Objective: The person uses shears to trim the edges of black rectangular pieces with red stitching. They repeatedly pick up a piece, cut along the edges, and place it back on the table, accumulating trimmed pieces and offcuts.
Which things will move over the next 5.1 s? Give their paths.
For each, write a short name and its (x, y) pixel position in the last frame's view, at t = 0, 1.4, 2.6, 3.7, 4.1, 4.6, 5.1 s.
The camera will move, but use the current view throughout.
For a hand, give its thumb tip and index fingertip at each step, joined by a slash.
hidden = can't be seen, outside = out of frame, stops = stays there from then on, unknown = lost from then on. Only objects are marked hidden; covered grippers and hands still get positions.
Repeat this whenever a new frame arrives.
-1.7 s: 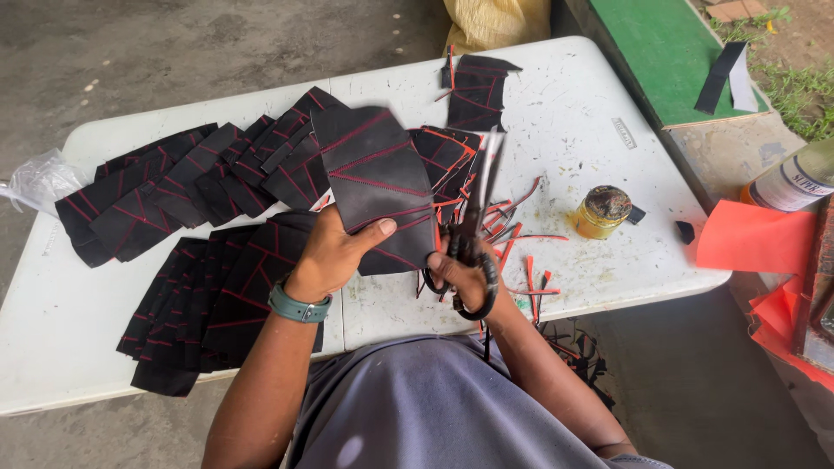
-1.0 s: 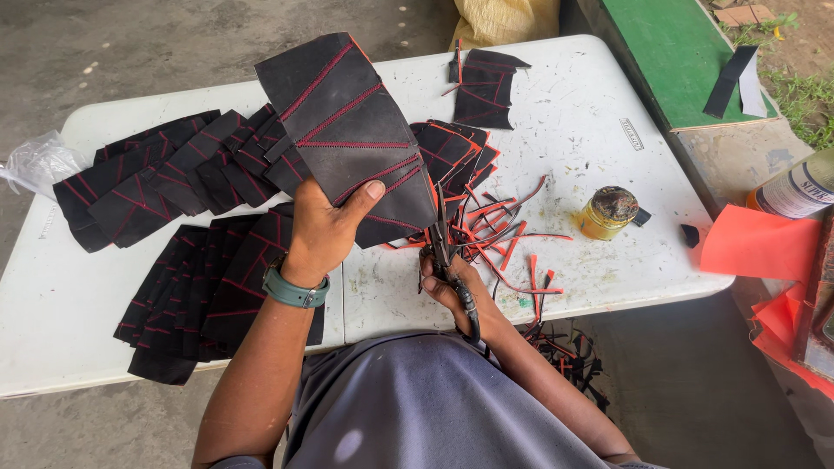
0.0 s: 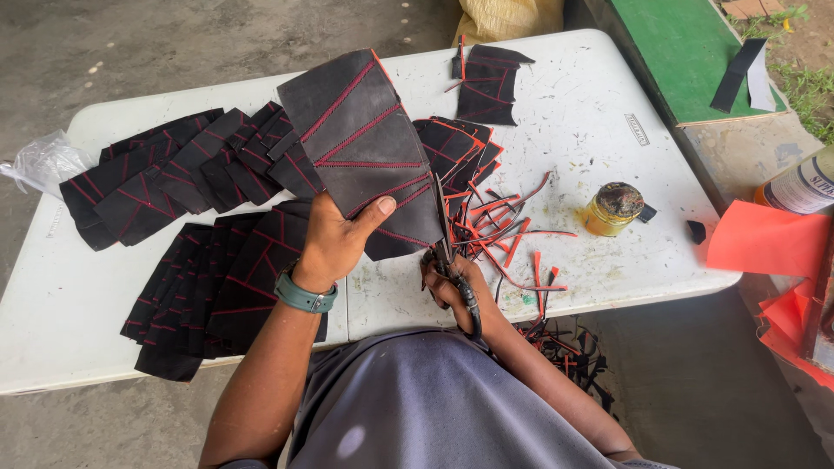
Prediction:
large black-handled shears: (447, 258) (451, 271) (463, 278) (466, 269) (462, 266) (467, 258) (465, 247)
black piece with red stitching: (362, 154) (385, 180) (407, 219) (430, 246) (425, 245) (436, 264) (417, 257)
left hand: (389, 202)/(388, 185) (394, 205)/(392, 174) (406, 216)/(407, 189) (420, 240)/(425, 213) (409, 226)/(411, 192) (419, 224)/(417, 193) (398, 216)/(397, 197)
right hand: (432, 279)/(435, 283) (427, 277)/(430, 293) (437, 278)/(429, 280) (443, 272)/(436, 252) (438, 276)/(437, 281) (442, 267)/(435, 262) (446, 258)/(435, 267)

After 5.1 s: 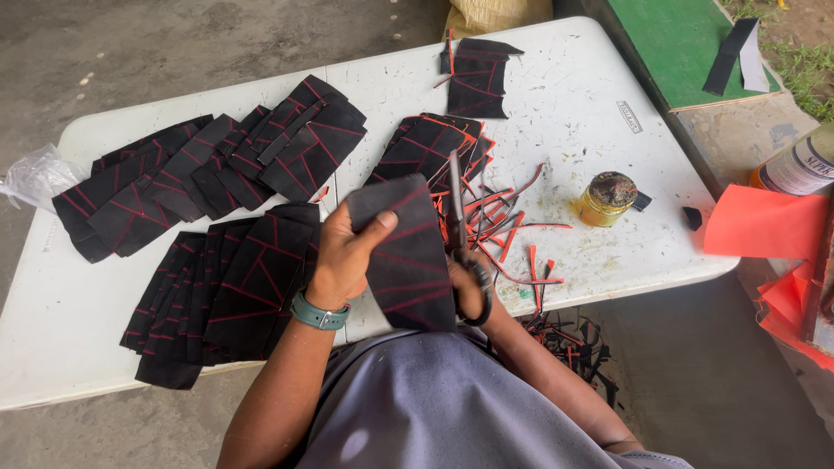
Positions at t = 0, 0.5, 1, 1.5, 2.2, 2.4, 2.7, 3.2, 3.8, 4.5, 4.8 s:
large black-handled shears: (460, 241) (449, 249) (523, 227) (530, 226) (490, 196) (500, 178) (522, 189) (432, 246) (431, 246) (436, 244) (436, 241)
black piece with red stitching: (404, 254) (378, 312) (264, 301) stops
black piece with red stitching and grey band: (417, 151) (417, 151) (417, 151) (417, 151) (435, 229) (424, 221) (338, 178) (300, 183) (299, 190) (313, 188) (316, 188)
left hand: (389, 213)/(388, 194) (329, 270)/(340, 225) (209, 302)/(192, 292) (393, 202)/(365, 177) (411, 264)/(437, 230) (435, 261)/(439, 217) (395, 206)/(392, 174) (388, 189)/(376, 174) (388, 188)/(372, 171) (395, 194)/(380, 172) (396, 195)/(382, 173)
right hand: (441, 253)/(431, 262) (446, 306)/(460, 294) (494, 240)/(491, 255) (501, 237)/(496, 249) (456, 250)/(445, 201) (469, 233)/(461, 185) (503, 203)/(484, 213) (411, 266)/(410, 260) (410, 262)/(414, 259) (414, 259)/(419, 270) (415, 260)/(419, 277)

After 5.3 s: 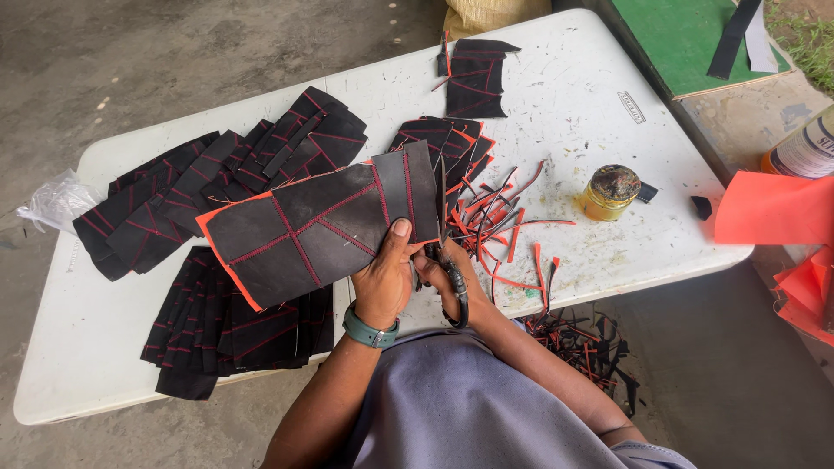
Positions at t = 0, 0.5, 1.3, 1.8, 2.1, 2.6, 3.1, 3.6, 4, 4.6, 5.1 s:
black piece with red stitching and grey band: (323, 224) (335, 224) (278, 129) (310, 132) (309, 132) (310, 139) (320, 131) (334, 129) (355, 155) (372, 172) (372, 183)
left hand: (402, 224)/(390, 199) (406, 232)/(400, 213) (341, 196)/(335, 161) (356, 201)/(350, 172) (355, 203)/(350, 175) (363, 209)/(359, 186) (358, 200)/(354, 167) (354, 172)/(352, 144) (367, 199)/(369, 171) (381, 209)/(383, 185) (379, 215)/(380, 182)
right hand: (420, 261)/(417, 257) (426, 254)/(424, 260) (434, 266)/(435, 288) (416, 277)/(422, 265) (420, 280)/(427, 270) (421, 269)/(433, 270) (421, 267)/(436, 281) (422, 273)/(434, 292) (423, 271)/(429, 275) (425, 266)/(429, 275) (426, 273)/(425, 273)

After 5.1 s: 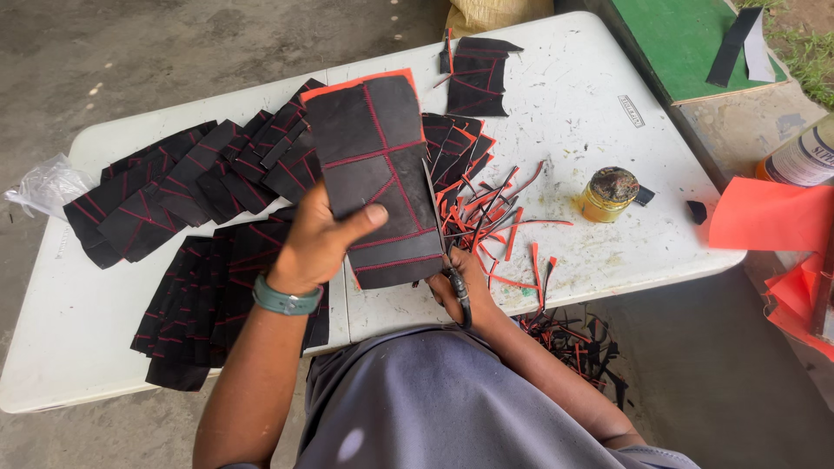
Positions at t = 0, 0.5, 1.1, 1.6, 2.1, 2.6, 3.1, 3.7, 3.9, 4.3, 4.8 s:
large black-handled shears: (447, 255) (456, 267) (457, 264) (465, 263) (463, 262) (463, 255) (463, 261) (464, 265) (463, 267) (462, 254) (465, 231)
black piece with red stitching and grey band: (375, 180) (376, 181) (383, 187) (402, 216) (397, 216) (411, 243) (400, 220) (401, 223) (400, 223) (408, 246) (398, 258)
left hand: (383, 211)/(385, 178) (385, 206)/(388, 183) (388, 208)/(386, 182) (404, 233)/(405, 209) (386, 210)/(382, 173) (406, 224)/(400, 193) (394, 203)/(383, 170) (396, 209)/(383, 177) (395, 208)/(384, 177) (403, 224)/(397, 192) (401, 234)/(399, 195)
right hand: (426, 271)/(424, 272) (421, 278)/(418, 240) (428, 269)/(431, 274) (443, 253)/(430, 244) (430, 268)/(431, 267) (434, 255)/(423, 244) (426, 278)/(424, 252) (429, 275)/(434, 272) (427, 282)/(433, 275) (437, 259)/(429, 256) (444, 252)/(449, 274)

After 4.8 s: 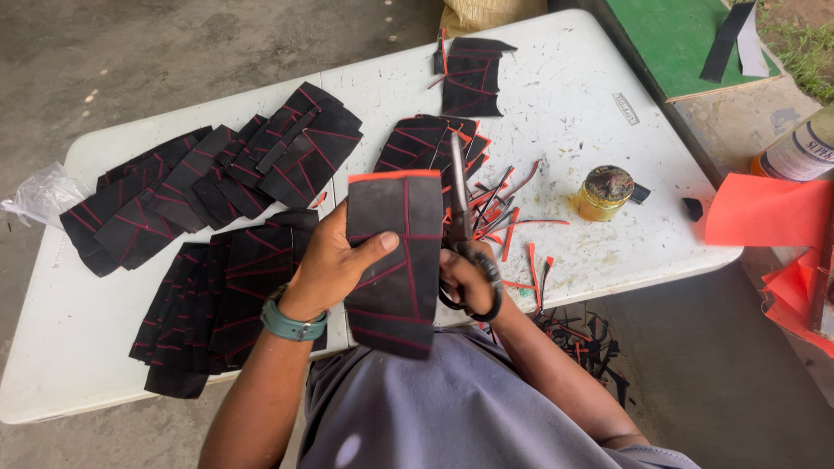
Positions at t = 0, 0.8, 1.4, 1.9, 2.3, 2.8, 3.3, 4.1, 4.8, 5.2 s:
large black-handled shears: (461, 232) (467, 217) (440, 231) (443, 233) (441, 231) (447, 226) (456, 231) (441, 247) (430, 252) (432, 248)
black piece with red stitching and grey band: (394, 261) (312, 188) (313, 186) (314, 183) (329, 176) (341, 196) (353, 214) (303, 145) (316, 130) (313, 130)
left hand: (396, 236)/(394, 197) (381, 197)/(378, 168) (394, 188)/(394, 166) (395, 188)/(384, 159) (395, 188)/(390, 163) (406, 207)/(406, 189) (418, 227)/(421, 215) (337, 188)/(332, 159) (355, 181)/(352, 163) (356, 184)/(355, 176)
right hand: (441, 252)/(446, 275) (446, 244)/(439, 241) (417, 255)/(420, 249) (420, 252)/(425, 264) (421, 255)/(421, 273) (426, 250)/(426, 269) (434, 248)/(433, 259) (424, 280)/(427, 273) (410, 282)/(418, 273) (409, 277)/(423, 275)

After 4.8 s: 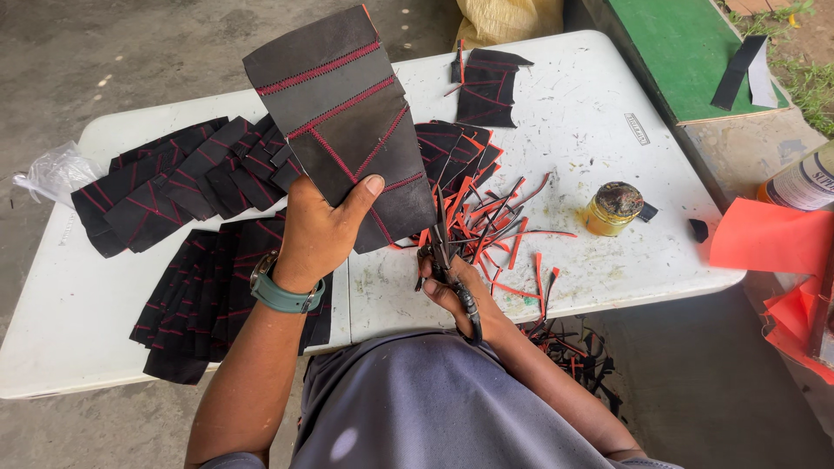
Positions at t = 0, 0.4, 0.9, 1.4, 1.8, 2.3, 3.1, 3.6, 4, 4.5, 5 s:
large black-handled shears: (442, 257) (444, 252) (446, 251) (449, 255) (447, 256) (450, 256) (458, 270) (461, 271) (455, 270) (465, 280) (467, 281)
black piece with red stitching and grey band: (344, 128) (341, 128) (338, 126) (359, 147) (348, 151) (352, 152) (376, 184) (379, 186) (378, 193) (391, 213) (394, 219)
left hand: (378, 181)/(375, 163) (379, 184)/(377, 175) (379, 183)/(376, 174) (388, 199)/(384, 180) (384, 199)/(380, 188) (387, 204)/(385, 189) (403, 230)/(401, 204) (403, 233)/(403, 210) (388, 191)/(386, 162) (395, 206)/(397, 185) (399, 209)/(402, 191)
right hand: (421, 284)/(428, 276) (420, 279)/(433, 279) (428, 278)/(434, 292) (426, 278)/(434, 280) (421, 284)/(428, 278) (425, 279)/(435, 282) (430, 283)/(431, 279) (435, 283)/(437, 285) (429, 286)/(431, 293) (433, 279)/(435, 276) (432, 277)/(444, 285)

